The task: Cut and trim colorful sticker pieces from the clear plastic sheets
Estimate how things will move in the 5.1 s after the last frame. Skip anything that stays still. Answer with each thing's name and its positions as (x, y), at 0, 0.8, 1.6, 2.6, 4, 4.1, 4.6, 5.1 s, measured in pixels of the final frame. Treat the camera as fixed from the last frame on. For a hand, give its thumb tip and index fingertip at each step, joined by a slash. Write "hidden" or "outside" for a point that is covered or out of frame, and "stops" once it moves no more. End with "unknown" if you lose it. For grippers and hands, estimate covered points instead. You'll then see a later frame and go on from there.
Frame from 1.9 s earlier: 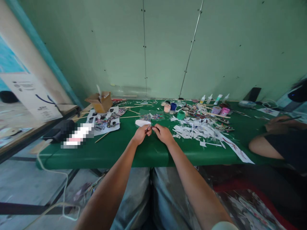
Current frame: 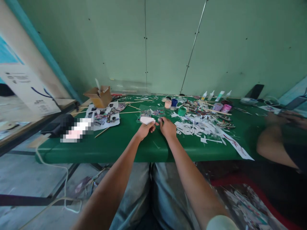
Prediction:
white-backed colorful sticker piece with clear plastic edge: (147, 120) (147, 120) (118, 122) (129, 121) (122, 121) stops
small dark red craft knife: (161, 121) (166, 118) (154, 133) (158, 147) (150, 131) stops
left hand: (155, 121)/(158, 125) (156, 122)/(157, 125) (125, 117)/(129, 119) (133, 118)/(140, 121) (127, 119)/(133, 119) stops
right hand: (161, 119)/(162, 119) (165, 118)/(164, 116) (153, 135)/(151, 134) (157, 148)/(156, 145) (152, 131)/(152, 134) (151, 131)/(152, 133) (150, 130)/(150, 131) (147, 132)/(147, 130)

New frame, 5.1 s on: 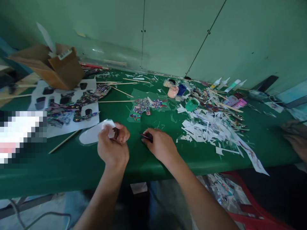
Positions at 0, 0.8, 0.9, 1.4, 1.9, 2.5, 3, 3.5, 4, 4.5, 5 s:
small dark red craft knife: (148, 137) (210, 125) (201, 122) (160, 128) (204, 126) (168, 127) (170, 129) (180, 124) (190, 122) (197, 127) (157, 136)
right hand: (145, 139)/(145, 135) (204, 124)/(206, 124) (196, 124)/(197, 120) (163, 129)/(160, 127) (194, 121)/(190, 119) (175, 132)/(167, 126) (175, 132)/(170, 127) (181, 127)/(178, 123) (186, 119)/(182, 124) (191, 125)/(189, 124) (158, 137)/(155, 132)

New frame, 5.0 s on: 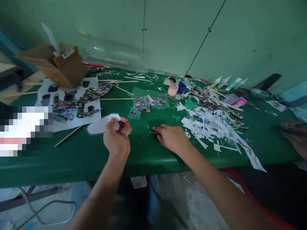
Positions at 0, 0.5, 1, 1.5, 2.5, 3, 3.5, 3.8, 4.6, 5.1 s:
white-backed colorful sticker piece with clear plastic edge: (104, 125) (102, 125) (96, 129) (119, 122) (155, 131) (195, 183) outside outside outside outside
small dark red craft knife: (156, 132) (154, 129) (148, 127) (176, 121) (174, 135) (236, 196) outside outside outside outside
left hand: (113, 116)/(123, 123) (114, 118)/(122, 123) (109, 121)/(118, 125) (129, 117)/(138, 117) (165, 141)/(161, 145) (218, 205)/(201, 215) unknown
right hand: (157, 133)/(154, 128) (157, 130)/(155, 130) (145, 126)/(146, 123) (176, 122)/(175, 122) (167, 129)/(172, 140) (225, 188)/(221, 202) outside outside outside/(230, 217) outside/(235, 215)

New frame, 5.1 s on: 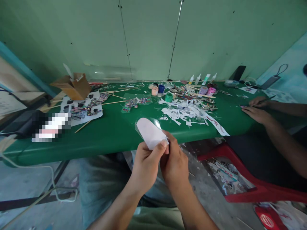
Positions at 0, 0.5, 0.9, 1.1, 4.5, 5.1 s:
white-backed colorful sticker piece with clear plastic edge: (152, 134) (157, 138) (158, 137) (160, 135) (171, 145) (157, 135)
small dark red craft knife: (168, 142) (172, 144) (178, 137) (181, 138) (191, 137) (178, 144)
left hand: (165, 141)/(163, 155) (168, 147)/(166, 161) (165, 146)/(163, 159) (166, 145)/(163, 156) (142, 134)/(148, 132) (153, 132)/(150, 137)
right hand: (164, 145)/(163, 131) (169, 144)/(166, 131) (169, 138)/(169, 146) (169, 138)/(172, 148) (179, 135)/(182, 140) (166, 143)/(166, 150)

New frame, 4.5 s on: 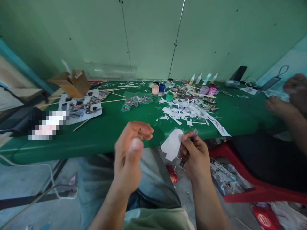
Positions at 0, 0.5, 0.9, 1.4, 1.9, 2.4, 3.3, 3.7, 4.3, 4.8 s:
white-backed colorful sticker piece with clear plastic edge: (172, 144) (159, 135) (167, 148) (159, 140) (161, 144) (167, 149) (168, 152) (169, 153) (169, 154) (155, 139)
small dark red craft knife: (194, 137) (181, 144) (192, 141) (177, 145) (170, 149) hidden hidden hidden (189, 140) (186, 139)
left hand: (144, 133)/(150, 131) (155, 131)/(151, 136) (156, 141)/(161, 144) (163, 135)/(163, 141) (165, 138)/(161, 148) (171, 141)/(168, 151) (171, 145)/(167, 156) (173, 145)/(170, 155) (173, 148)/(169, 155) (166, 148)/(163, 148)
right hand: (182, 134)/(184, 140) (168, 143)/(167, 150) (180, 142)/(171, 137) (173, 141)/(165, 135) (167, 146)/(161, 147) (170, 144)/(165, 147) (170, 144)/(168, 147) (170, 143)/(168, 147) (176, 136)/(173, 140) (171, 135)/(176, 147)

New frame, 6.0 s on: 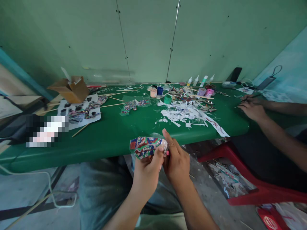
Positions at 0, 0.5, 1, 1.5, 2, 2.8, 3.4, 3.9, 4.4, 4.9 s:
white-backed colorful sticker piece with clear plastic edge: (149, 146) (152, 148) (154, 150) (155, 145) (156, 143) (156, 144) (165, 150) (163, 155) stops
small dark red craft knife: (168, 154) (171, 157) (173, 158) (172, 152) (170, 152) (184, 143) (189, 144) (173, 152) (175, 151) (182, 143)
left hand: (165, 147)/(155, 164) (167, 148)/(162, 163) (169, 150)/(166, 163) (164, 148)/(163, 161) (165, 145)/(164, 157) (169, 143)/(167, 156) (172, 152)/(171, 158) (170, 147)/(171, 158) stops
right hand: (164, 147)/(163, 130) (167, 147)/(166, 132) (169, 148)/(167, 133) (171, 147)/(164, 135) (172, 146)/(166, 135) (172, 138)/(172, 148) (174, 139)/(172, 150) (169, 148)/(163, 134) (172, 147)/(165, 134) (172, 141)/(168, 135)

